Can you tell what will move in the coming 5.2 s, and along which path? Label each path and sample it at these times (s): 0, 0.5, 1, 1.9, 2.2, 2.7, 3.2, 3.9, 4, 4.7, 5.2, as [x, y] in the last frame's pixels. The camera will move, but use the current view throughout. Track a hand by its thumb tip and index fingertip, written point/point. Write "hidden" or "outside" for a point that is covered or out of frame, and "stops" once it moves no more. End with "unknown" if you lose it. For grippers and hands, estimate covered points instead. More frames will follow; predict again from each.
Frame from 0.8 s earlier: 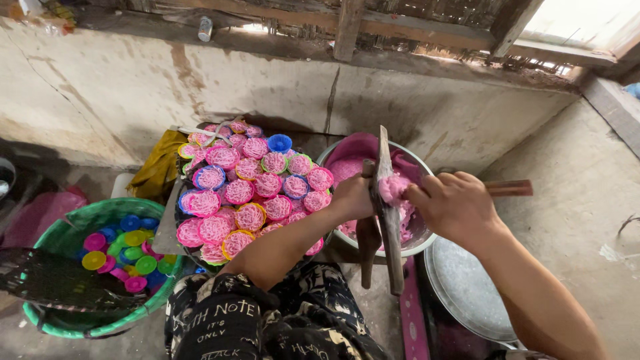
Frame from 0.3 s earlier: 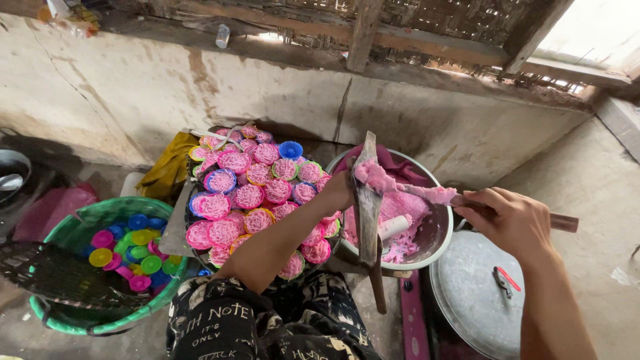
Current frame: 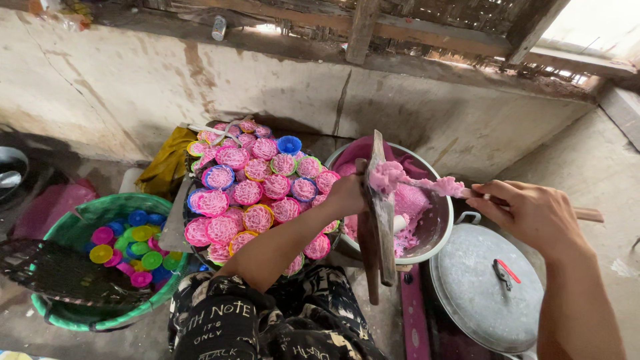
wooden dough press mold with two handles: [381, 195] [393, 212] [386, 177] [387, 181] [359, 167] [346, 169] [304, 149] [269, 130] [288, 139] [402, 211] [377, 155]
wooden press plunger with white cylinder: [371, 232] [372, 246] [377, 215] [380, 223] [370, 226] [363, 227] [350, 233] [346, 189] [354, 181] [376, 130] [356, 112]
wooden spatula stick: [485, 197] [488, 202] [475, 173] [439, 194] [429, 215] [445, 191] [428, 203] [410, 232] [412, 229] [438, 209] [467, 230]
left hand: [374, 199]/[370, 189] [390, 215]/[382, 203] [381, 180]/[379, 165] [378, 180]/[375, 170] [365, 170]/[360, 156] [363, 186]/[368, 163] [323, 182]/[327, 170] [305, 153]/[305, 139] [328, 151]/[321, 136] [377, 192]/[386, 185] [365, 157]/[361, 137]
right hand: [471, 201]/[481, 191] [424, 209]/[441, 204] [475, 177]/[485, 173] [428, 194]/[438, 190] [423, 212]/[428, 206] [442, 198]/[446, 192] [427, 209]/[429, 201] [407, 240]/[412, 233] [412, 236]/[415, 232] [432, 215]/[438, 207] [456, 219]/[466, 224]

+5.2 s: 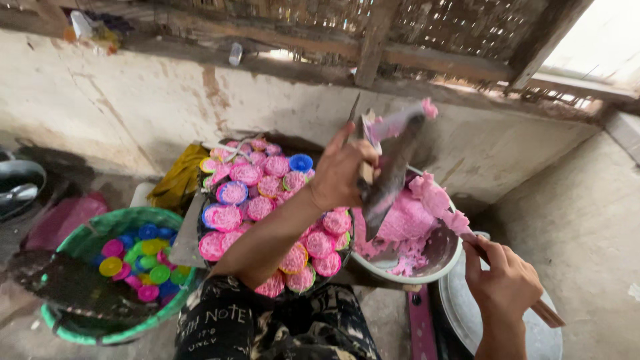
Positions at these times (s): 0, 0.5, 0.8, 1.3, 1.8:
wooden dough press mold with two handles: [392, 175] [239, 139] [263, 168] [282, 166] [281, 164]
wooden press plunger with white cylinder: [372, 135] [356, 178] [359, 228] [343, 158] [303, 161]
wooden spatula stick: [480, 250] [391, 265] [391, 265] [391, 265] hidden
left hand: [380, 177]/[377, 158] [301, 154]/[288, 140] [307, 190]/[304, 148] [267, 195]/[266, 180] [283, 185]/[286, 163]
right hand: [468, 240]/[479, 244] [441, 204]/[386, 204] [403, 230]/[353, 218] [324, 195]/[356, 122] [299, 205]/[302, 148]

